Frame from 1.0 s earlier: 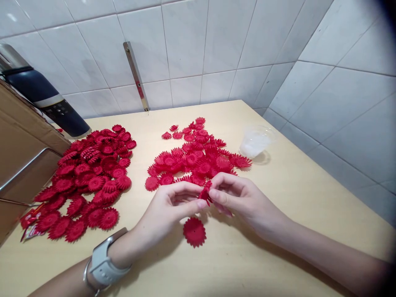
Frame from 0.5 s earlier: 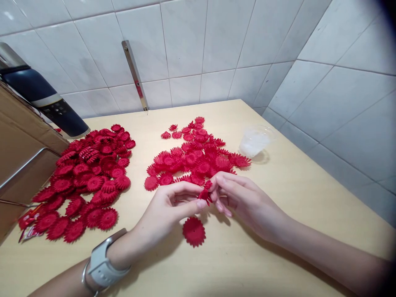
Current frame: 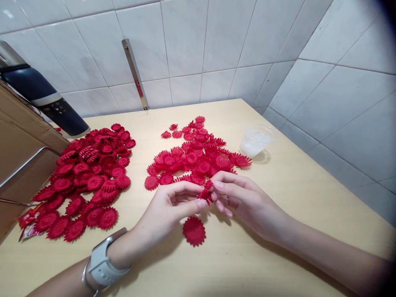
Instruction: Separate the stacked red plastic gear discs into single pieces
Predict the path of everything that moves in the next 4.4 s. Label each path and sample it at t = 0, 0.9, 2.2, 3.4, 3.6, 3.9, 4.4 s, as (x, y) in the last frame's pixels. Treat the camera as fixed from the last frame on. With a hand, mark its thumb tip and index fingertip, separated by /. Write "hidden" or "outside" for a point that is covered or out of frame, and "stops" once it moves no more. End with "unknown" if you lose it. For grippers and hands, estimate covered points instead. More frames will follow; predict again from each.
stack of red gear discs: (207, 192) (206, 205) (174, 192) (172, 189) (170, 187) (174, 191) (177, 195)
left hand: (208, 203)/(210, 195) (203, 200)/(206, 213) (183, 187)/(189, 195) (181, 185)/(178, 201) (178, 182)/(175, 197) (183, 185)/(180, 203) (185, 189)/(189, 201)
right hand: (211, 184)/(214, 194) (206, 206)/(215, 211) (205, 205)/(198, 205) (216, 177)/(219, 186) (229, 156)/(224, 159) (231, 165)/(219, 152) (223, 206)/(213, 206)

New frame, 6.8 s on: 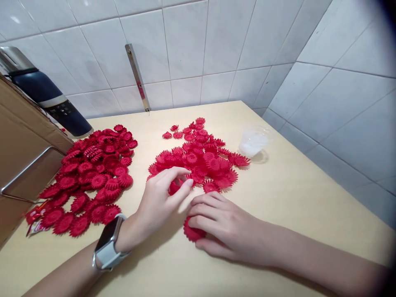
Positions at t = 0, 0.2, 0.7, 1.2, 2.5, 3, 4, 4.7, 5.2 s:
stack of red gear discs: (193, 229) (200, 203) (204, 195) (205, 186) (208, 189) (200, 186) (210, 208) (206, 199) (205, 196)
left hand: (190, 181)/(191, 177) (192, 183)/(196, 182) (195, 187)/(200, 189) (198, 195)/(202, 191) (208, 205)/(210, 198) (192, 190)/(192, 201) (208, 202)/(205, 214) (203, 194)/(210, 202) (200, 191)/(210, 190)
right hand: (197, 236)/(193, 236) (200, 210)/(198, 206) (206, 186)/(206, 193) (206, 192)/(206, 194) (207, 190)/(208, 194) (210, 184)/(215, 190) (210, 187)/(211, 195) (219, 171)/(226, 169) (213, 172)/(210, 181)

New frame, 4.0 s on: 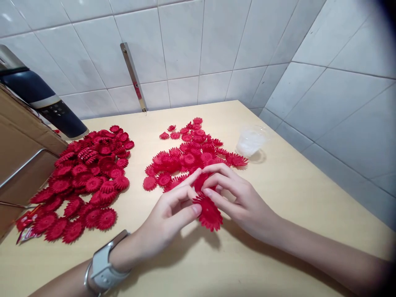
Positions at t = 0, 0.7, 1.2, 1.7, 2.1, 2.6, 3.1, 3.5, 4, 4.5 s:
stack of red gear discs: (208, 211) (203, 202) (202, 199) (189, 188) (181, 183) (206, 197) (201, 187) (202, 190) (198, 196) (186, 180)
left hand: (205, 205)/(202, 217) (200, 197)/(208, 205) (198, 193)/(207, 192) (192, 192)/(184, 184) (188, 183)/(188, 175) (206, 196)/(212, 195) (201, 192)/(208, 192) (203, 199)/(213, 196) (209, 204)/(214, 200) (183, 177)/(184, 182)
right hand: (208, 189)/(208, 197) (217, 172)/(223, 171) (210, 174)/(207, 182) (207, 190)/(209, 181) (210, 190)/(196, 191) (210, 188)/(204, 191) (208, 198)/(207, 201) (202, 196)/(209, 194) (207, 202)/(209, 204) (218, 186)/(219, 187)

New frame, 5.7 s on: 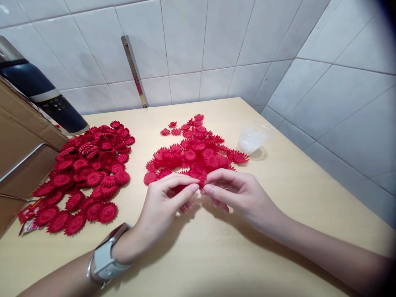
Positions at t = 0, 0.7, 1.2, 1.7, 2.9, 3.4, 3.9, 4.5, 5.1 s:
stack of red gear discs: (200, 183) (201, 184) (216, 166) (196, 183) (204, 185) (199, 186) (206, 179) (204, 191) (208, 184)
left hand: (198, 187)/(202, 188) (206, 194)/(204, 189) (169, 157)/(167, 157) (192, 186)/(192, 154) (206, 203)/(212, 179) (188, 181)/(193, 192) (189, 173)/(188, 180) (205, 193)/(205, 193) (194, 178)/(197, 178)
right hand: (204, 189)/(205, 189) (203, 189)/(205, 195) (219, 162)/(222, 169) (202, 192)/(203, 196) (205, 191)/(205, 192) (206, 197)/(213, 201) (212, 186)/(217, 190) (203, 193)/(212, 187) (205, 180)/(211, 198)

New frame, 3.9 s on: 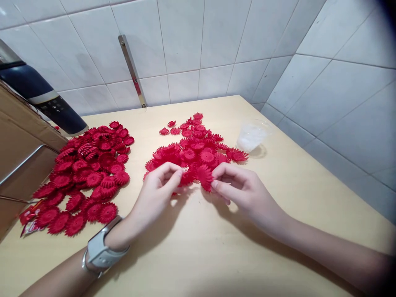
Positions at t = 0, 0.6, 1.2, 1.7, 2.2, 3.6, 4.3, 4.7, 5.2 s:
stack of red gear discs: (204, 177) (203, 189) (207, 183) (203, 190) (200, 190) (202, 190) (203, 166) (200, 179) (202, 185)
left hand: (187, 172)/(187, 179) (204, 192)/(203, 191) (192, 177)/(195, 177) (201, 191)/(203, 197) (191, 189)/(196, 187) (203, 198)/(207, 193) (170, 162)/(172, 166) (192, 190)/(198, 191) (197, 187)/(202, 187)
right hand: (210, 185)/(215, 189) (201, 192)/(211, 186) (204, 179)/(210, 197) (202, 189)/(216, 211) (202, 188)/(213, 210) (202, 195)/(207, 199) (212, 170)/(221, 183) (202, 192)/(203, 191) (202, 192)/(207, 198)

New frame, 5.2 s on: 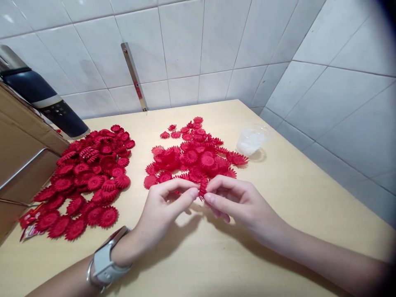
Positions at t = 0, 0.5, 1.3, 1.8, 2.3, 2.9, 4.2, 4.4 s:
stack of red gear discs: (203, 189) (206, 192) (204, 194) (204, 195) (206, 195) (168, 160) hidden hidden
left hand: (198, 191)/(203, 191) (203, 197)/(208, 191) (203, 205)/(212, 199) (204, 205)/(210, 204) (203, 205)/(212, 202) (161, 159)/(166, 160) (122, 188)/(121, 183) (124, 187)/(126, 178)
right hand: (203, 196)/(208, 203) (206, 195)/(213, 207) (206, 200)/(209, 205) (204, 201)/(208, 204) (203, 200)/(211, 203) (210, 187)/(212, 188) (194, 244)/(195, 259) (194, 243)/(195, 258)

